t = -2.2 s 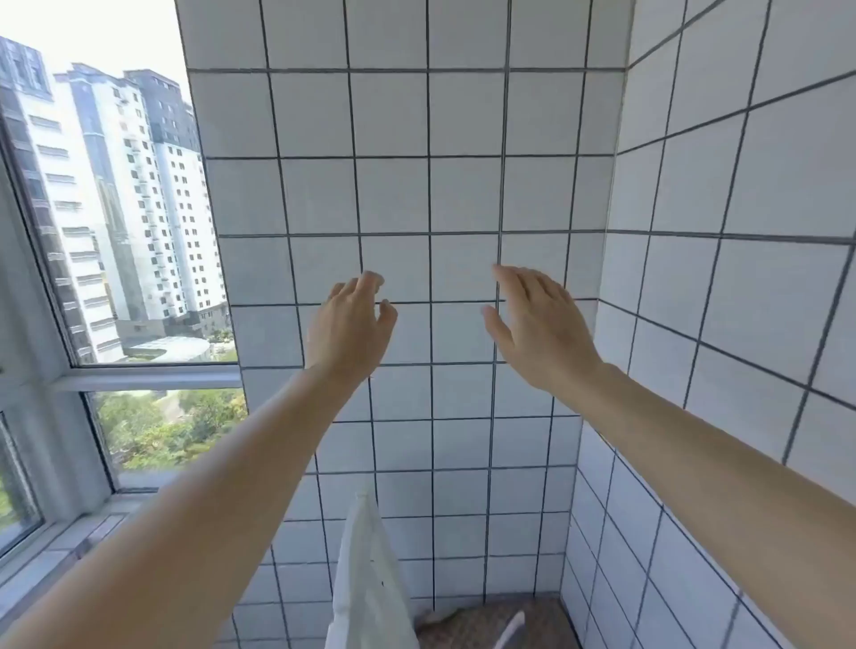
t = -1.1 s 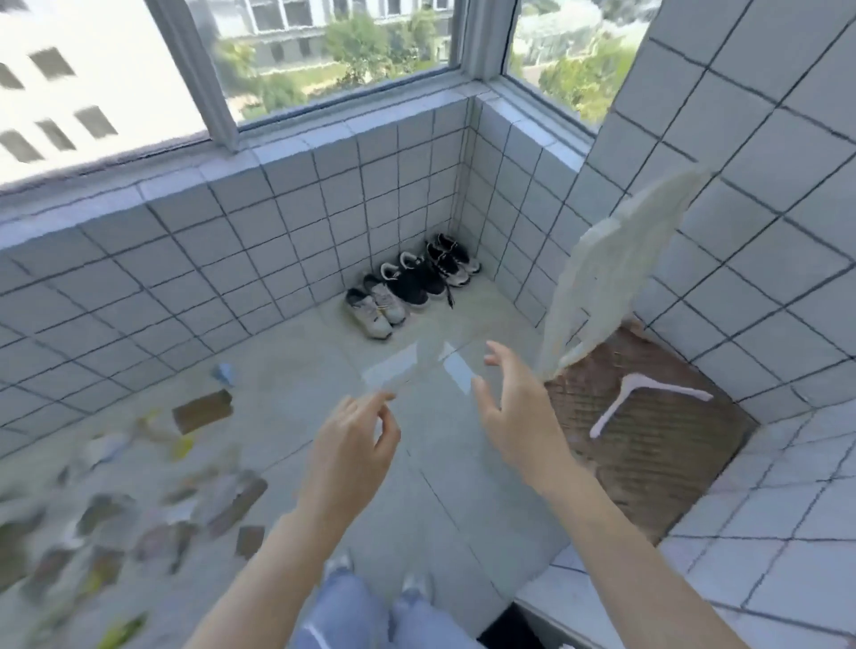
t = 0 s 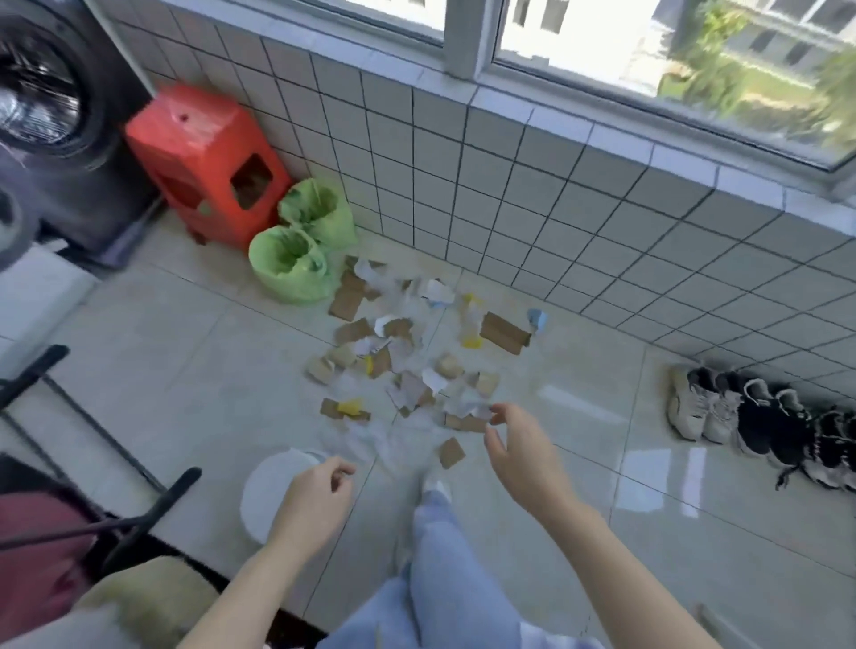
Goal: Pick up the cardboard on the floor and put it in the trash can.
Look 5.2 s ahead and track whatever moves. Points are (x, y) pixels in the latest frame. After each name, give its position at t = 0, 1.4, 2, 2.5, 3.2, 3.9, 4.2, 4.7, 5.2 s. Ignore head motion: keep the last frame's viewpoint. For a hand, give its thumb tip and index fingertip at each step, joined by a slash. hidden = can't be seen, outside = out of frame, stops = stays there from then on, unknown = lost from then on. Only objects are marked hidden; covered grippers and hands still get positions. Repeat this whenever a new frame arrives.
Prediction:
ribbed cardboard piece: (353, 331) (353, 331) (353, 331) (353, 331) (360, 333) (337, 298) (340, 301) (346, 304) (351, 306)
long cardboard piece with white sticker: (379, 361) (379, 361) (379, 361) (379, 361) (378, 359) (375, 336) (391, 339) (389, 336) (380, 337)
clear plastic wrapper: hidden hidden (407, 358) (407, 358) (407, 358) (407, 358) (407, 358) (407, 358) (388, 347)
left hand: (342, 484)/(357, 480) (269, 266)/(276, 269) (309, 292)/(314, 295) (353, 327)/(356, 325) (355, 344)/(354, 324) (332, 305)/(331, 301) (336, 304)/(339, 304) (345, 306)/(345, 307) (349, 308)/(350, 304)
right hand: (491, 423)/(491, 407) (354, 301)/(361, 306) (365, 315)/(371, 318) (382, 357)/(385, 346) (390, 349)/(385, 349) (368, 339)/(378, 327) (381, 336)/(392, 328) (378, 331)/(393, 332) (373, 332)/(382, 328)

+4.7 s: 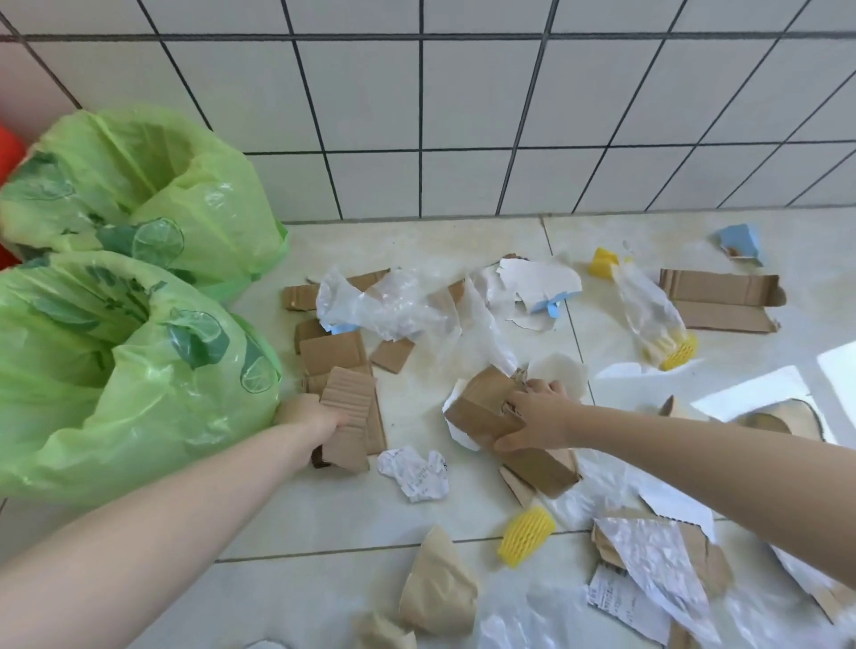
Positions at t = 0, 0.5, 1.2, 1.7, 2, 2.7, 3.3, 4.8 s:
ribbed cardboard piece: (346, 412) (367, 411) (175, 360) outside outside (44, 374) hidden hidden
folded cardboard rectangle: (337, 361) (346, 363) (226, 262) outside outside (88, 322) hidden hidden
long cardboard piece with white sticker: (515, 442) (512, 466) (358, 404) (114, 282) (161, 309) (109, 319) hidden (78, 344)
torn brown cardboard scrap: (492, 389) (506, 401) (379, 336) (226, 259) (117, 205) hidden hidden hidden
narrow torn cardboard strip: (318, 293) (318, 293) (318, 293) (318, 293) (318, 293) (318, 293) (318, 293) (343, 294)
clear plastic wrapper: (588, 490) (547, 490) (467, 492) (416, 493) (389, 494) (335, 496) stops
left hand: (346, 420)/(344, 419) (365, 420)/(359, 407) (163, 369)/(150, 327) outside outside (26, 349)/outside (8, 313)/(5, 278) (341, 315)/(334, 278)
right hand: (489, 448)/(512, 423) (483, 460)/(501, 435) (305, 341)/(362, 359) (55, 245)/(89, 240) (52, 265)/(120, 266) (35, 331)/(59, 332) (268, 338)/(281, 346) (455, 333)/(455, 301)

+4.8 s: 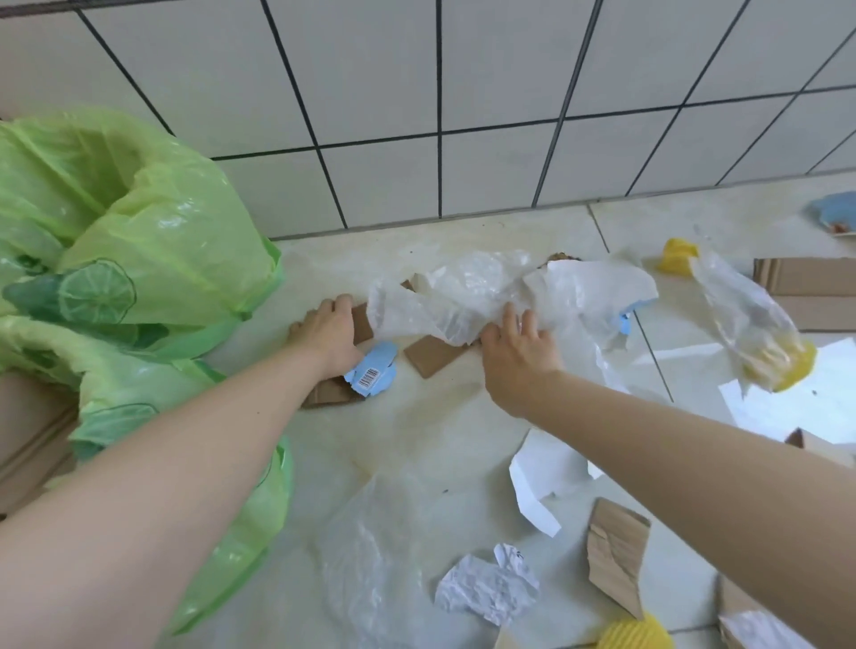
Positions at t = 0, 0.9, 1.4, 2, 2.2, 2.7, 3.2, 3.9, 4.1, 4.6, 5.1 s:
narrow torn cardboard strip: (356, 322) (375, 387) (353, 464) (377, 513) (379, 509) (331, 521) outside outside outside outside outside
small dark cardboard scrap: (329, 391) (350, 523) (355, 525) (352, 511) (351, 506) (346, 489) outside hidden hidden hidden hidden
small cardboard square: (435, 353) (460, 397) (467, 449) (430, 446) (428, 451) (446, 396) (151, 354) hidden hidden hidden hidden
blue carton scrap with barcode: (372, 369) (372, 369) (372, 369) (388, 427) (381, 439) (410, 383) (143, 291) hidden hidden hidden hidden
left hand: (356, 350)/(343, 303) (353, 436)/(348, 414) (342, 525)/(327, 502) (352, 543)/(346, 506) (354, 541)/(343, 508) (355, 505)/(359, 496) outside (17, 495)/(5, 455) (6, 474)/outside (419, 620)/(433, 559) outside
right hand: (502, 365)/(497, 322) (502, 435)/(456, 406) (441, 459)/(454, 467) (389, 450)/(397, 451) (396, 458)/(417, 456) (408, 394)/(410, 342) (33, 359)/(73, 316) (31, 439)/(26, 401) (185, 457)/(167, 423) outside/(510, 596) (534, 612)/(490, 560)

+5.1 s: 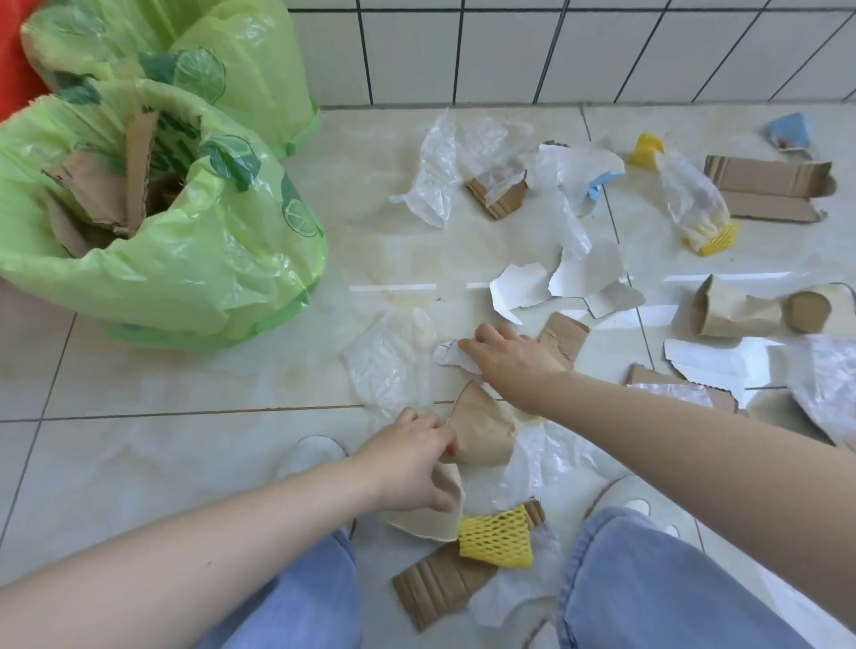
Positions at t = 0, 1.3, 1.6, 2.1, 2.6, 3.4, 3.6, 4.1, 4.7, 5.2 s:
crushed brown paper cup: (431, 506) (428, 484) (389, 389) (156, 201) (49, 171) (139, 247) stops
crushed brown paper cup: (479, 427) (464, 377) (425, 293) (201, 107) (129, 101) (146, 197) stops
crumpled white paper: (456, 355) (454, 352) (452, 275) hidden hidden (159, 164) stops
corrugated cardboard strip: (455, 573) (455, 573) (455, 573) (455, 573) (455, 573) (455, 573) (455, 573) (455, 573) (485, 581) (487, 553)
left hand: (457, 500)/(455, 450) (441, 476)/(440, 433) (394, 363)/(385, 333) (116, 178)/(106, 146) (12, 152)/outside (32, 158)/(40, 110) (117, 149)/(125, 107) (448, 404)/(464, 383) (452, 583)/(458, 537) (454, 564)/(466, 516)
right hand: (496, 376)/(468, 341) (470, 399)/(460, 348) (439, 295)/(414, 273) (214, 112)/(211, 118) (145, 115)/(142, 73) (197, 183)/(180, 126) (317, 217)/(303, 174) (517, 429)/(499, 398) (592, 413)/(584, 389) (568, 383)/(559, 353)

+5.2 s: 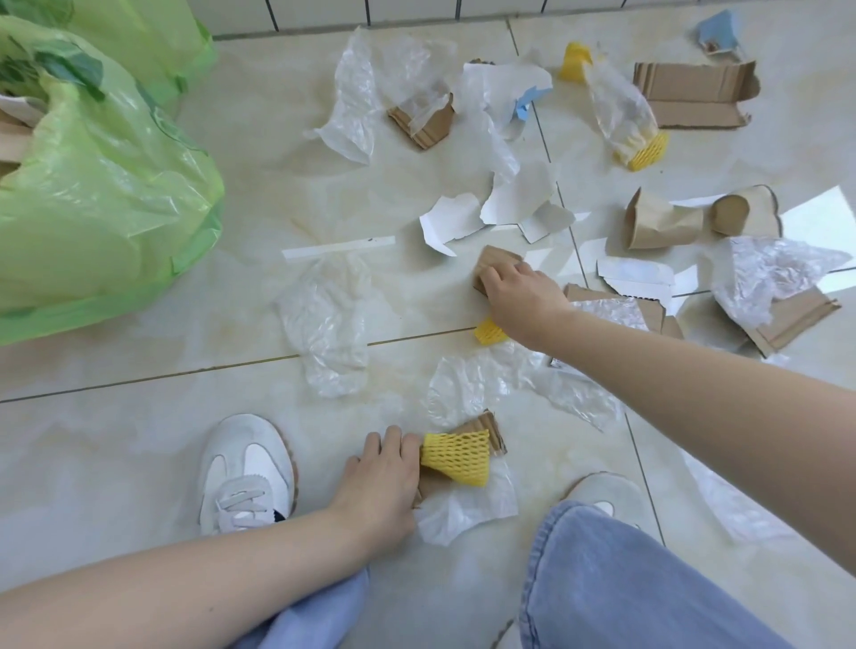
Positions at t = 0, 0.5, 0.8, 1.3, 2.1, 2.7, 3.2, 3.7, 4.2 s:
corrugated cardboard strip: (435, 475) (453, 405) (456, 304) (443, 138) (426, 162) (354, 164) (127, 43) outside outside
small creased cardboard piece: (494, 268) (517, 282) (599, 255) (581, 203) (579, 219) (563, 207) (405, 146) hidden hidden
small torn white paperboard: (451, 221) (451, 221) (451, 221) (451, 221) (428, 211) (388, 210) (215, 102) outside outside
large torn white paperboard: (519, 197) (519, 197) (519, 197) (519, 197) (540, 224) (518, 214) (345, 108) outside outside
left hand: (403, 488)/(413, 445) (404, 414)/(426, 395) (400, 318)/(434, 320) (470, 189)/(439, 178) (408, 213)/(409, 197) (368, 224)/(381, 206) (211, 135)/(226, 110) outside outside
right hand: (504, 308)/(494, 279) (560, 269)/(533, 253) (596, 266)/(610, 224) (558, 209)/(578, 211) (579, 227)/(572, 211) (555, 213)/(545, 196) (380, 149)/(370, 138) (58, 33)/(30, 18) outside

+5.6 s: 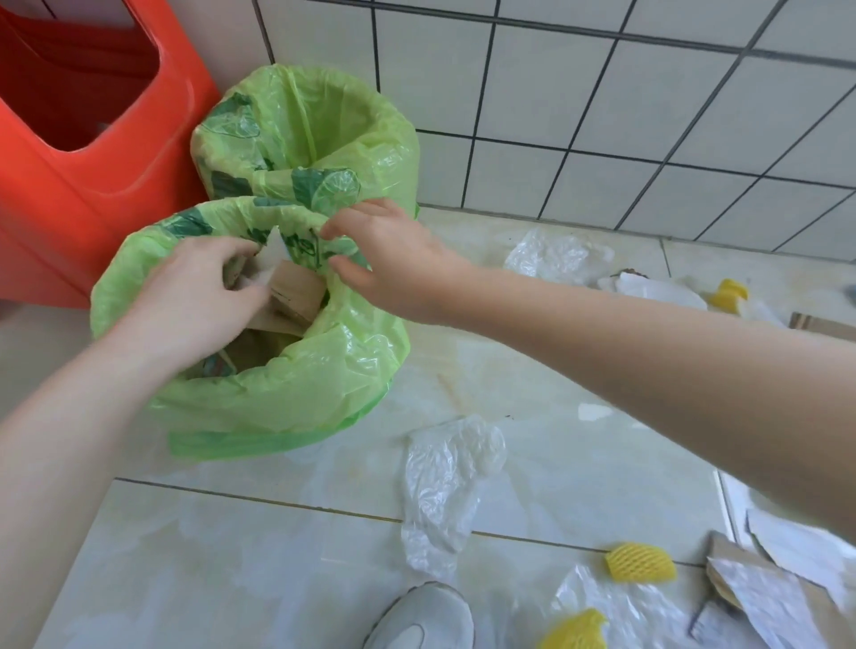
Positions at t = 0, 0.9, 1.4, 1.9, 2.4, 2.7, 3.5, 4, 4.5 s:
crushed brown paper cup: (847, 494) (847, 494) (847, 494) (821, 500) outside (819, 513) (747, 462) (737, 453) (752, 454)
flat cardboard panel: (748, 578) (748, 578) (748, 578) (767, 590) (770, 525) (694, 477) (602, 370) (603, 341) (602, 351)
triangular bubble wrap piece: (773, 602) (773, 602) (773, 602) (773, 602) (785, 555) (690, 513) (610, 495) stops
white paperboard with serrated edge: (798, 545) (798, 545) (798, 545) (798, 545) (798, 545) (766, 530) (748, 515) (724, 496) (729, 494)
left hand: (271, 276)/(261, 235) (617, 422)/(627, 420) (739, 540)/(738, 527) (735, 577)/(752, 547) (763, 552)/(734, 499) (690, 477)/(653, 453) (608, 342)/(602, 339) (609, 322)/(577, 311) (596, 331)/(594, 317)
right hand: (331, 250)/(325, 227) (737, 511)/(722, 486) outside/(845, 494) (829, 530)/(831, 489) outside (814, 527)/(811, 528) (752, 482)/(752, 482) (731, 469)/(740, 471) (755, 472)/(746, 469)

